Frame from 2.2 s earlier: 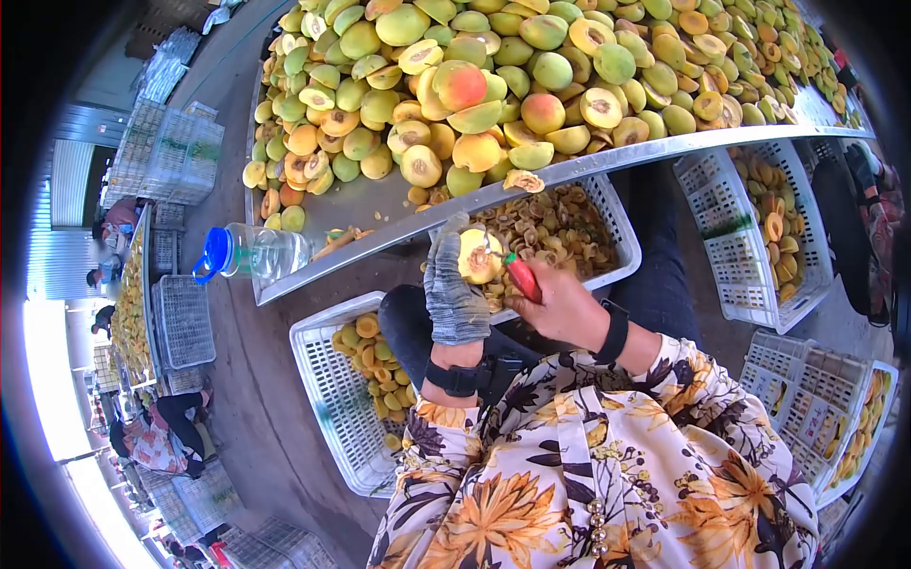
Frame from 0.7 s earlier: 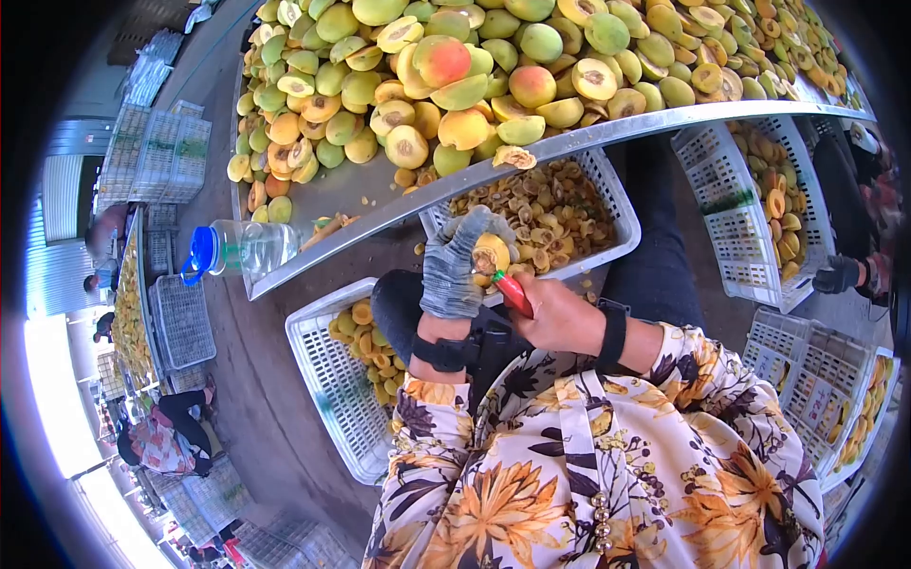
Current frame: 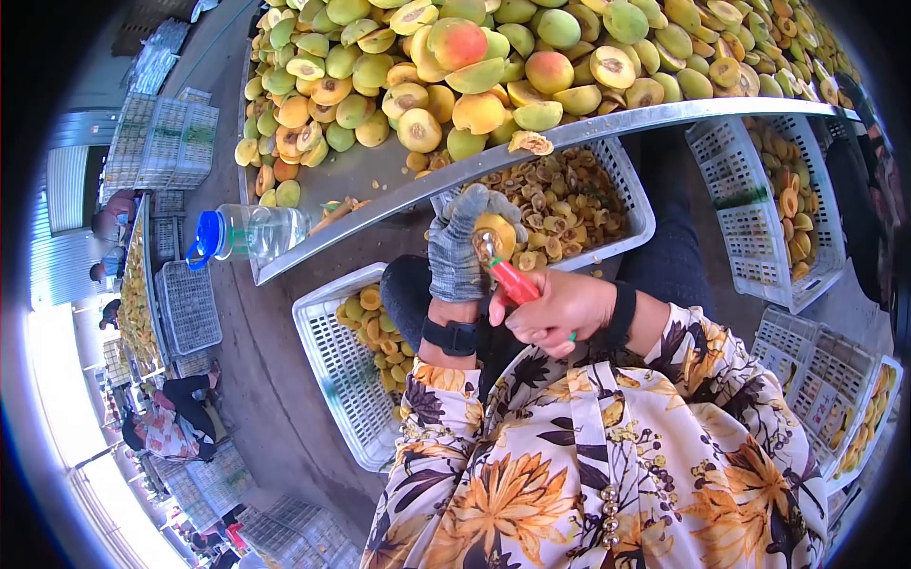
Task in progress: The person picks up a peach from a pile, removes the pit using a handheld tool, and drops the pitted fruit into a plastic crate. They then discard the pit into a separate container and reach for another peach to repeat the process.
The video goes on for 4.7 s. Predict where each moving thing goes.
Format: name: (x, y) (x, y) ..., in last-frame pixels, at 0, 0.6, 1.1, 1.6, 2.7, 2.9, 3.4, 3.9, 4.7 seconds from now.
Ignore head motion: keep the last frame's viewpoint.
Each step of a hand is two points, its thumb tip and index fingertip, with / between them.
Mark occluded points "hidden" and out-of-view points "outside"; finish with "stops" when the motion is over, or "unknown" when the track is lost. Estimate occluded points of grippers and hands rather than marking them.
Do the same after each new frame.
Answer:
red-handled pitting tool: (508, 277) (571, 237) (584, 238) (510, 201) (530, 270) (523, 254) (513, 273) (558, 241) (566, 211)
golden peach half: (404, 101) (404, 101) (404, 96) (470, 195) (508, 239) (491, 222) (505, 233) (421, 273) hidden
left hand: (472, 193)/(486, 193) (357, 285)/(341, 281) (446, 126)/(372, 102) (431, 185)/(450, 183) (493, 202)/(510, 205) (463, 195)/(494, 188) (487, 202)/(481, 190) (385, 245)/(417, 240) (380, 305)/(369, 299)
right hand: (512, 326)/(498, 318) (576, 258)/(580, 248) (579, 257)/(583, 243) (493, 221)/(506, 186) (536, 297)/(531, 287) (532, 292)/(527, 285) (513, 316)/(505, 309) (566, 253)/(567, 243) (581, 222)/(582, 209)

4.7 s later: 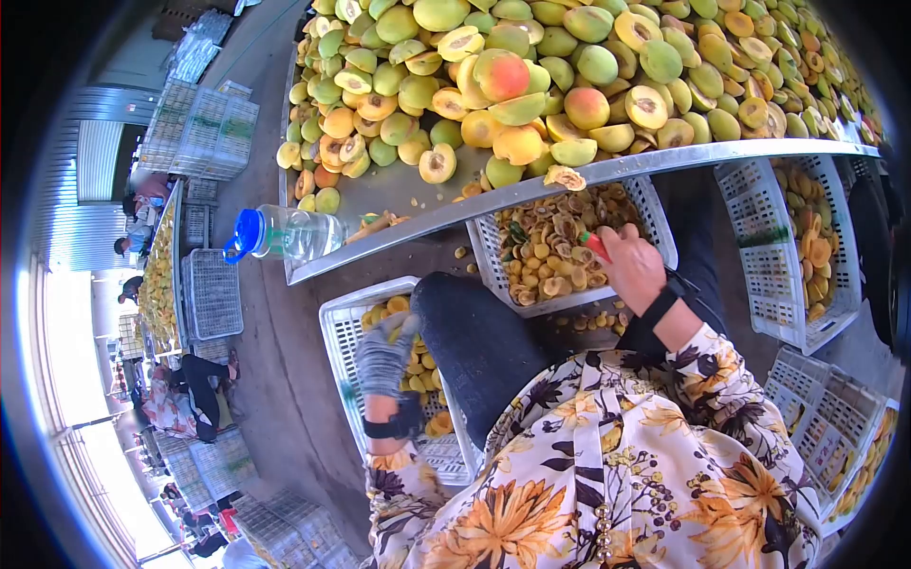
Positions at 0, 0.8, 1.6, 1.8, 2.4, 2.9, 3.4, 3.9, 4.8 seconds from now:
red-handled pitting tool: (594, 245) (557, 212) (559, 279) (562, 283) (544, 301) (536, 305) (532, 307) (530, 306) (524, 317)
pale yellow peach half: (437, 164) (481, 204) (541, 251) (552, 252) (533, 270) (525, 275) (525, 276) (511, 284) (519, 286)
left hand: (410, 318)/(399, 310) (484, 191)/(468, 188) (508, 233)/(506, 213) (526, 237)/(523, 211) (512, 236)/(521, 227) (507, 242)/(521, 236) (499, 237)/(511, 232) (488, 243)/(504, 243) (498, 250)/(514, 252)
right hand: (607, 255)/(608, 243) (529, 236)/(540, 220) (548, 307)/(567, 288) (554, 307)/(565, 292) (544, 328)/(544, 317) (543, 334)/(540, 325) (537, 342)/(531, 334) (539, 328)/(537, 313) (533, 343)/(529, 327)

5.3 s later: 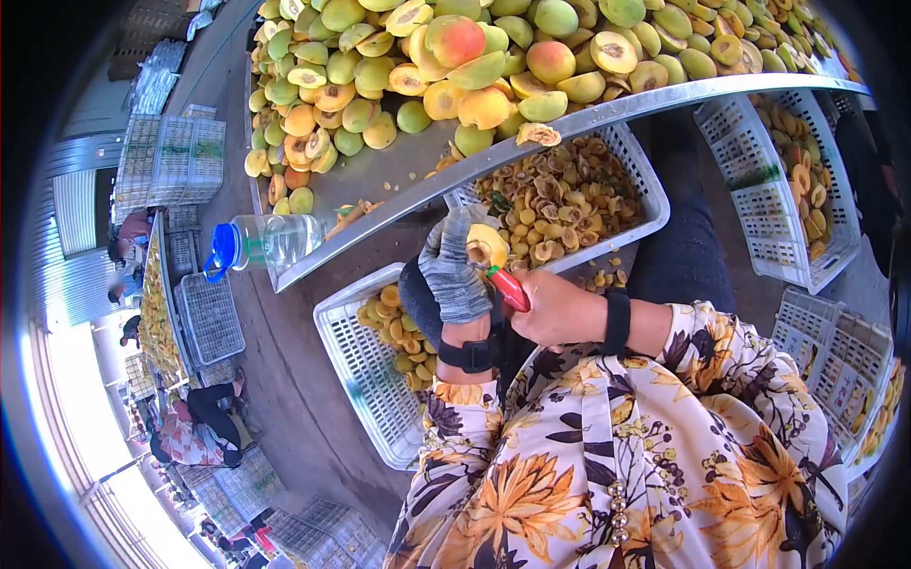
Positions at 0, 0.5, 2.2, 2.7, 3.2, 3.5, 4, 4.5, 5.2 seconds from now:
red-handled pitting tool: (507, 286) (499, 289) (551, 238) (560, 243) (557, 218) (565, 210) (513, 207) (541, 213) (550, 247)
pale yellow peach half: (484, 249) (485, 255) (398, 302) hidden hidden hidden hidden hidden hidden
large orange peach half: (484, 108) (484, 108) (484, 108) (484, 108) (472, 112) (426, 129) (480, 229) (511, 247) (523, 211)
left hand: (453, 218)/(465, 213) (458, 222)/(473, 221) (347, 292)/(382, 271) (418, 173)/(388, 156) (484, 123)/(445, 92) (430, 124)/(416, 125) (431, 212)/(476, 206) (464, 200)/(503, 200) (506, 210)/(492, 179)
right hand: (519, 321)/(512, 312) (505, 337)/(498, 329) (557, 259)/(561, 249) (563, 258)/(561, 241) (553, 239)/(556, 216) (550, 242)/(564, 184) (488, 237)/(507, 206) (521, 260)/(522, 220) (547, 273)/(554, 255)

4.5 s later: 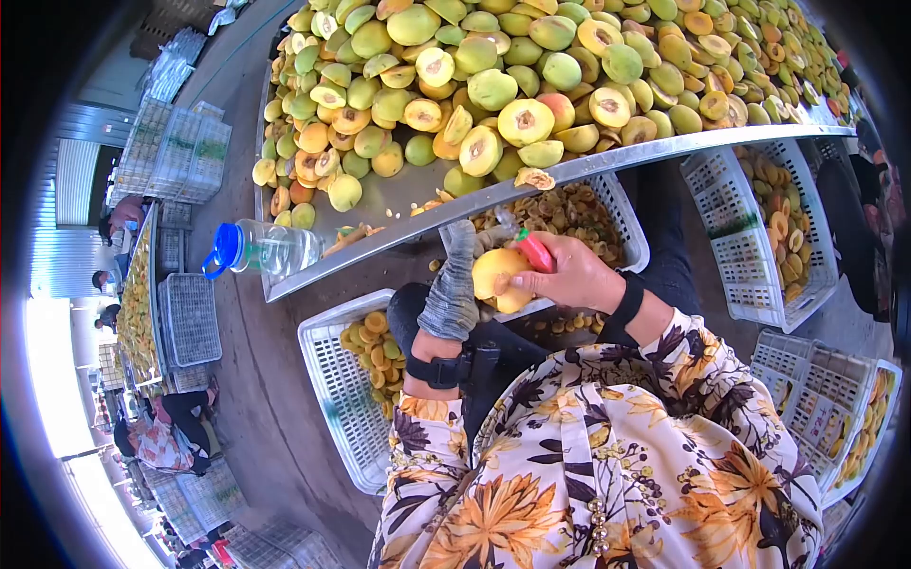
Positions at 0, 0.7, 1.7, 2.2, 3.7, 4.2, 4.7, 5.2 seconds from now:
red-handled pitting tool: (532, 249) (538, 281) (538, 280) (535, 285) (514, 276) (537, 264) (527, 274) (535, 291)
large orange peach half: (503, 279) (517, 246) (492, 266) (511, 259) (511, 266) (515, 293) (490, 261) (515, 264)
left hand: (464, 232)/(498, 236) (503, 242)/(491, 215) (453, 241)/(480, 234) (479, 243)/(491, 224) (484, 253)/(503, 252) (478, 232)/(523, 243) (455, 249)/(470, 229) (493, 248)/(499, 227)
right hand: (512, 289)/(515, 254) (533, 304)/(541, 288) (536, 300)/(540, 266) (536, 306)/(542, 284) (515, 300)/(524, 269) (521, 303)/(525, 263) (515, 295)/(532, 280) (537, 310)/(540, 297)

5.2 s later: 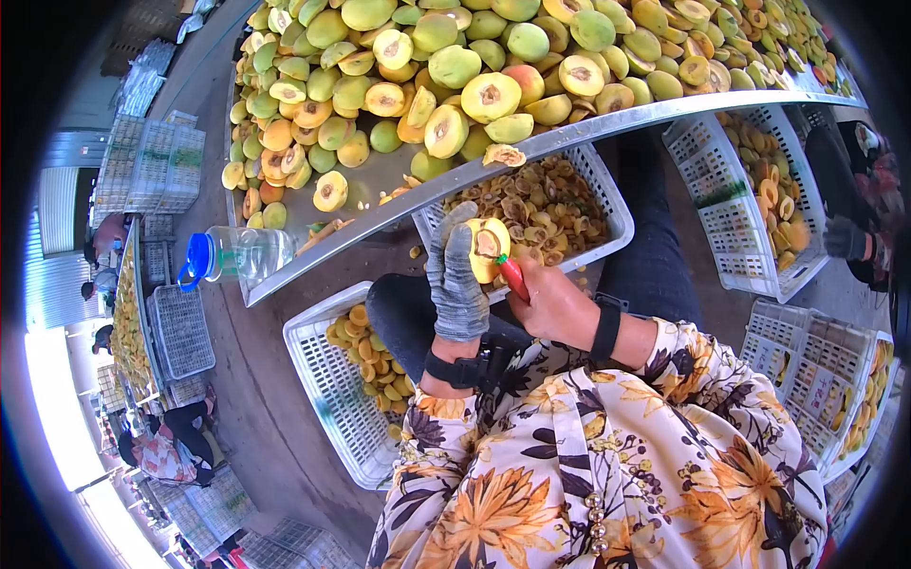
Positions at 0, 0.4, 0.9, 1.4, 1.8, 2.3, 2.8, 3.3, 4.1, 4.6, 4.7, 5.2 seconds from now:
red-handled pitting tool: (511, 275) (503, 289) (482, 284) (475, 281) (462, 284) (457, 293) (460, 299) (479, 285) (476, 276) (483, 284) (485, 280) (474, 303)
large orange peach half: (487, 248) (474, 269) (456, 266) (435, 263) (446, 255) (443, 264) (446, 268) (431, 256) (440, 276) (454, 271) stops
left hand: (460, 233)/(467, 210) (485, 244)/(489, 226) (435, 241)/(444, 227) (430, 250)/(423, 234) (426, 231)/(425, 226) (422, 239)/(428, 230) (425, 239)/(436, 228) (406, 237)/(411, 232) (415, 252)/(420, 251) (432, 239)/(442, 245) (424, 235)/(438, 241) (420, 256)/(400, 232)
right hand: (515, 295)/(517, 281) (512, 309)/(511, 296) (498, 304)/(491, 290) (483, 295)/(480, 282) (472, 312)/(468, 309) (463, 325)/(461, 319) (466, 324)/(465, 315) (469, 274)/(465, 265) (481, 294)/(471, 267) (483, 306)/(487, 295) (489, 298)/(486, 291) (473, 318)/(469, 312)

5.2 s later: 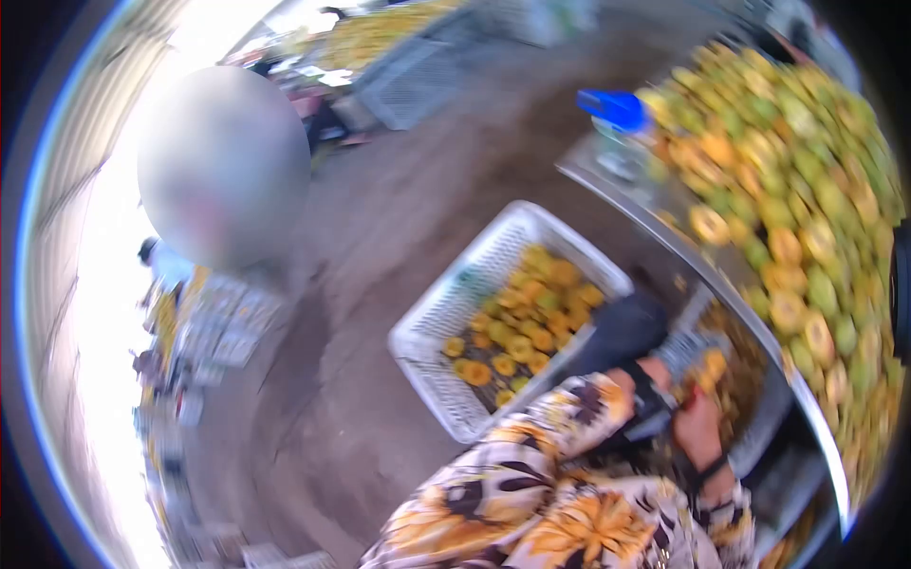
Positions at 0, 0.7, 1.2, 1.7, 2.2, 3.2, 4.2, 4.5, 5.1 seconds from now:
red-handled pitting tool: (693, 398) (700, 397) (732, 404) (719, 416) (732, 453) (739, 426) (717, 422) (724, 409) (709, 404)
large orange peach half: (707, 370) (712, 372) (704, 350) hidden hidden hidden hidden hidden hidden
green-skinned peach half: (707, 225) (707, 225) (707, 225) (707, 225) (721, 225) (718, 382) (732, 396) (734, 380) (718, 380)
left hand: (718, 343)/(717, 312) (727, 335)/(732, 355) (698, 295)/(720, 328) (581, 283)/(567, 267) (728, 246)/(724, 217) (722, 350)/(727, 362) (756, 365)/(754, 374) (749, 354)/(747, 341) (742, 359)/(741, 367)
right hand: (681, 403)/(683, 398) (679, 414)/(675, 416) (713, 407)/(721, 410) (708, 427)/(720, 417) (718, 458)/(738, 442) (726, 437)/(743, 431) (704, 440)/(717, 432) (709, 427)/(722, 421) (697, 427)/(709, 418)

